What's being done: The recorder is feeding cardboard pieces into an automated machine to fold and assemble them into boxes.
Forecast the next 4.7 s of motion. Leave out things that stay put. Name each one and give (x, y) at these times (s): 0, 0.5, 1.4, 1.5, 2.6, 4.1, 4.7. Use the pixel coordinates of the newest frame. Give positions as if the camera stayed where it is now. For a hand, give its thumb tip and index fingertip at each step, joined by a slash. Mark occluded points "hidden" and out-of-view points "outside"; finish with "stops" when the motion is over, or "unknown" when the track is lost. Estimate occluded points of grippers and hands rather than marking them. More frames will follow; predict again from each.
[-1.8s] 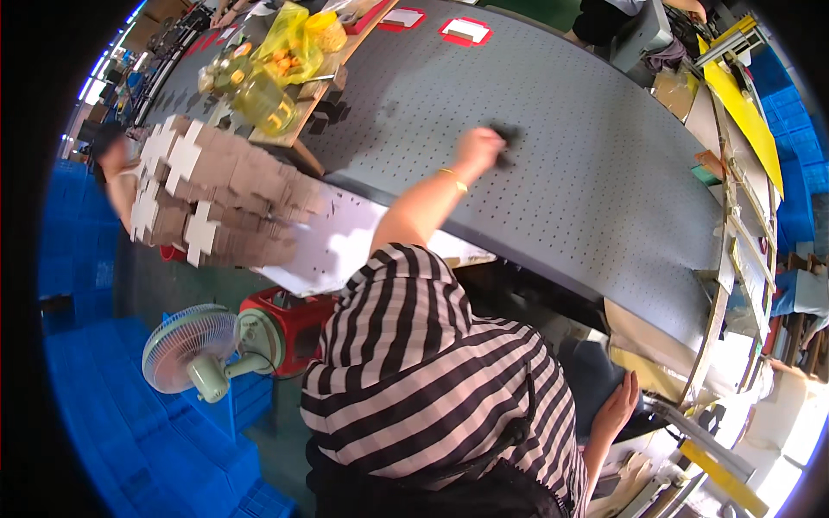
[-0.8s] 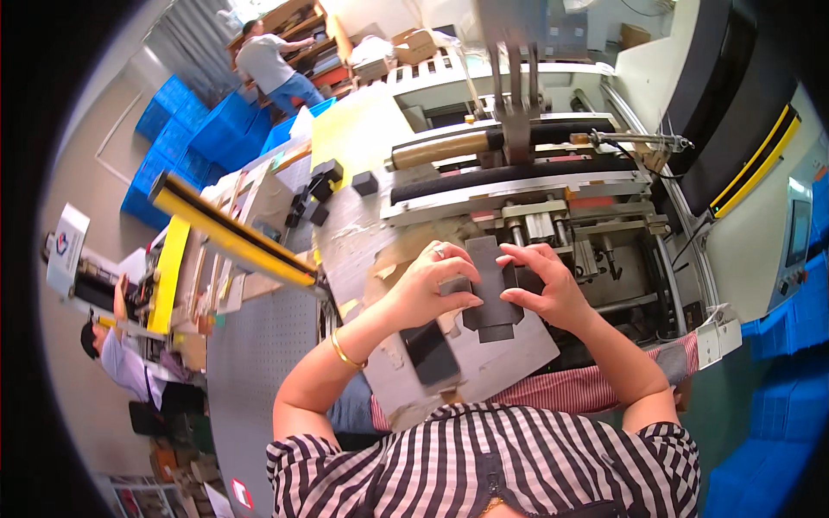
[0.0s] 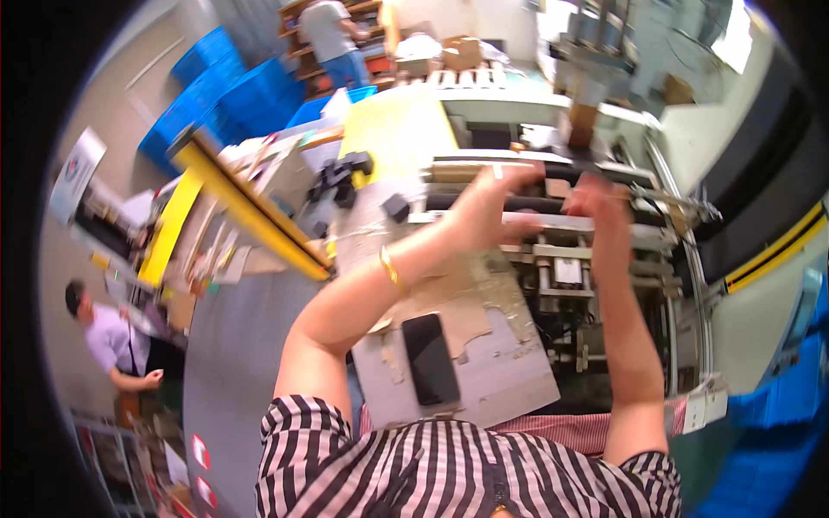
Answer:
black cross-shaped cardboard blank: outside outside (254, 414) (259, 414) (566, 205) hidden hidden
black cross-shaped cardboard blank: hidden hidden hidden hidden hidden outside (288, 407)
left hand: (531, 225)/(531, 171) (268, 458)/(270, 459) (255, 411)/(259, 412) (262, 410)/(263, 409) (544, 198)/(542, 167) outside (272, 413)/(271, 410)
right hand: (582, 204)/(571, 200) (350, 425)/(346, 423) (312, 437)/(303, 426) (317, 430)/(307, 417) (579, 193)/(577, 168) (281, 462)/(275, 457) (336, 431)/(321, 418)

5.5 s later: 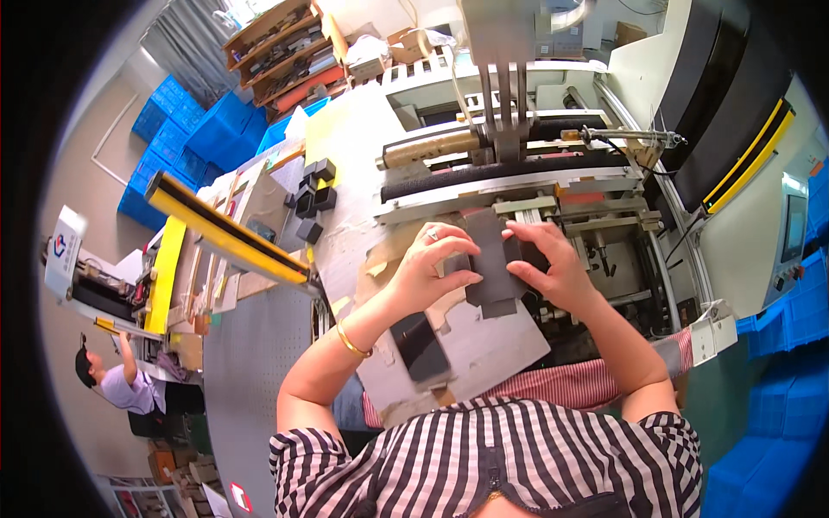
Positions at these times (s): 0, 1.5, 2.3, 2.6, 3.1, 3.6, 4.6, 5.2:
black cross-shaped cardboard blank: hidden outside (285, 406) (400, 376) (494, 289) (505, 92) hidden hidden
black cross-shaped cardboard blank: hidden hidden hidden hidden hidden hidden outside (308, 517)
left hand: (473, 280)/(475, 252) outside (282, 419)/(283, 418) (401, 390)/(397, 374) (480, 308)/(484, 280) (498, 97)/(481, 61) outside outside
right hand: (514, 266)/(511, 224) (321, 445)/(319, 443) (336, 427)/(322, 418) (442, 381)/(427, 359) (516, 292)/(516, 251) (519, 89)/(519, 64) (340, 458)/(337, 455) (329, 480)/(322, 475)

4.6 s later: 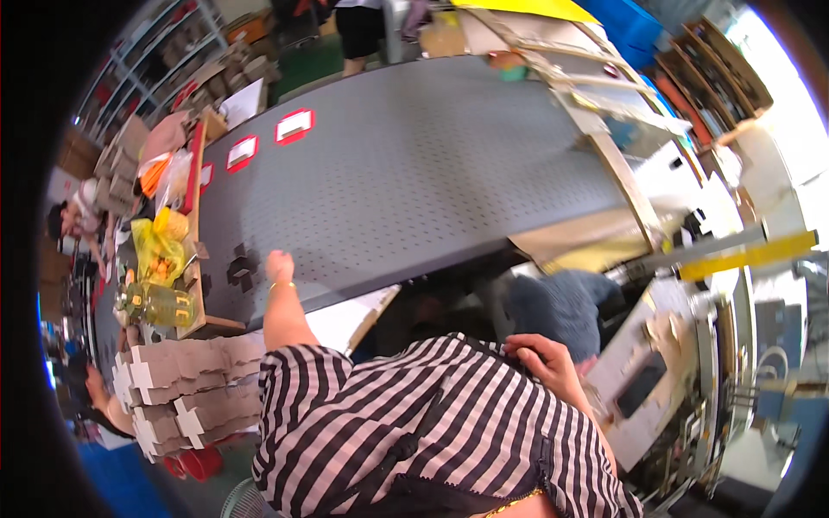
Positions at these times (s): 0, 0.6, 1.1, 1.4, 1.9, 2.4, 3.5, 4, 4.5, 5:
black cross-shaped cardboard blank: (242, 268) (287, 237) (644, 426) (662, 461) (727, 412) hidden hidden hidden hidden hidden
black cross-shaped cardboard blank: hidden hidden hidden hidden hidden hidden (245, 269) (346, 214) (673, 405) (715, 426)
small black folded box: hidden hidden hidden hidden hidden (741, 317) hidden (718, 285) hidden hidden
left hand: (290, 253)/(284, 254) (283, 243)/(285, 243) (633, 413)/(643, 406) (659, 450)/(668, 447) (728, 399)/(742, 388) (742, 395)/(751, 380) (242, 264)/(243, 260) (328, 212)/(330, 219) (662, 389)/(669, 381) (712, 410)/(722, 405)
right hand: (521, 351)/(512, 339) (471, 338)/(466, 320) (635, 426)/(652, 411) (653, 457)/(666, 442) (730, 416)/(738, 406) (753, 432)/(755, 423) (557, 301)/(541, 299) (712, 273)/(708, 277) (663, 394)/(677, 374) (714, 426)/(728, 416)

